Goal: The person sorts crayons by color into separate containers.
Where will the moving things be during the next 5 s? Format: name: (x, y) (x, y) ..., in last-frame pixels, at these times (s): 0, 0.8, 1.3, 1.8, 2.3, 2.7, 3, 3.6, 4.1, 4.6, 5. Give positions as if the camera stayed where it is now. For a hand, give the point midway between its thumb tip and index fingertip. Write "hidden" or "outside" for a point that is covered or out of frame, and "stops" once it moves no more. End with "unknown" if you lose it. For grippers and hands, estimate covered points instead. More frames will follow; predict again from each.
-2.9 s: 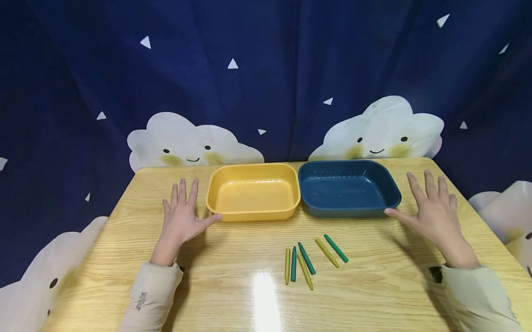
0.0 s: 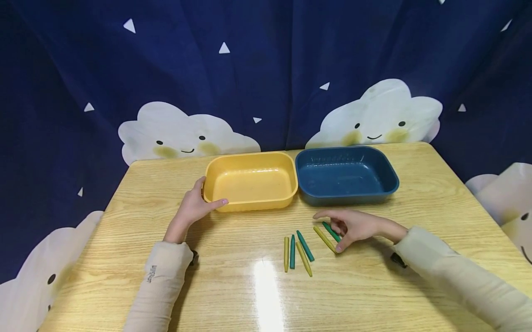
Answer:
yellow crayon: (325, 240) (324, 239) (324, 238) (323, 238) (325, 234) (323, 228) (323, 218) (323, 205) (322, 188) (318, 173) (314, 165)
right hand: (326, 233) (325, 239) (323, 241) (324, 240) (324, 229) (322, 222) (323, 213) (322, 200) (321, 182) (318, 166) (314, 158)

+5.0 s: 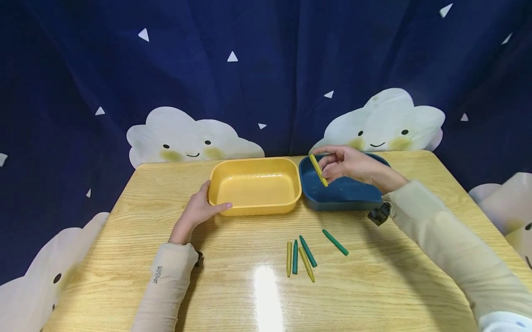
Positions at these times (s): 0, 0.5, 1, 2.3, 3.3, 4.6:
yellow crayon: (318, 170) (309, 161) (296, 156) (272, 149) (249, 154) (244, 178)
right hand: (318, 163) (309, 156) (298, 151) (274, 144) (250, 150) (244, 175)

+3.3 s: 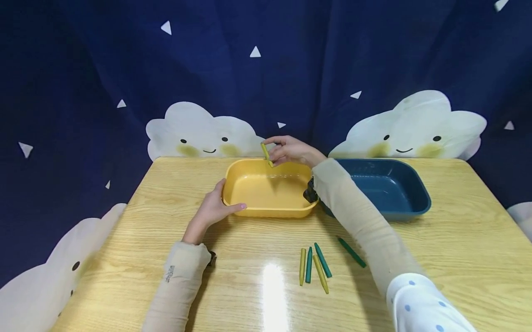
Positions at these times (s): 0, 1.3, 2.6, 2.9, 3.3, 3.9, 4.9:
yellow crayon: (267, 154) (260, 179) (259, 192) stops
right hand: (268, 150) (260, 175) (262, 170) (260, 164) (261, 160) (268, 165) (290, 188)

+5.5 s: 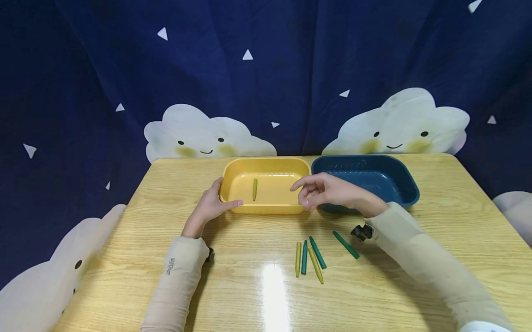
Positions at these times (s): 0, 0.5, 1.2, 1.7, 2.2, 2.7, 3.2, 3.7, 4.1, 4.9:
right hand: (299, 197) (313, 208) (323, 225) (322, 244) (317, 255) (315, 259) (316, 262) (318, 261) (317, 257) (319, 246)

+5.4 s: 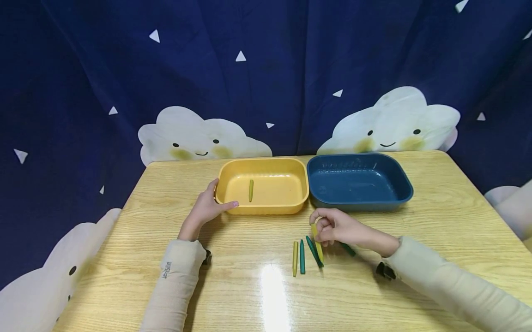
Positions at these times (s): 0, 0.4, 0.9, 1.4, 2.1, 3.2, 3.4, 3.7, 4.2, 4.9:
yellow crayon: (318, 244) (318, 227) (315, 215) (311, 203) (303, 185) (288, 163) (285, 159) (282, 153) (276, 149) (261, 152)
right hand: (314, 232) (315, 217) (311, 204) (305, 191) (298, 172) (284, 151) (281, 147) (278, 142) (272, 140) (262, 143)

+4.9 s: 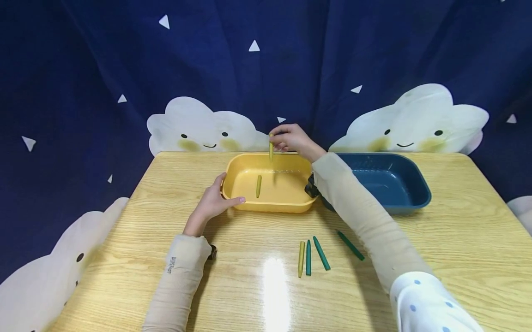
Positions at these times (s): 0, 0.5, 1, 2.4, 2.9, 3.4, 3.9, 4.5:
yellow crayon: (271, 148) (265, 166) (263, 177) (267, 186) stops
right hand: (272, 139) (267, 154) (266, 165) (272, 162) (277, 158) (285, 156) (296, 157) (304, 173)

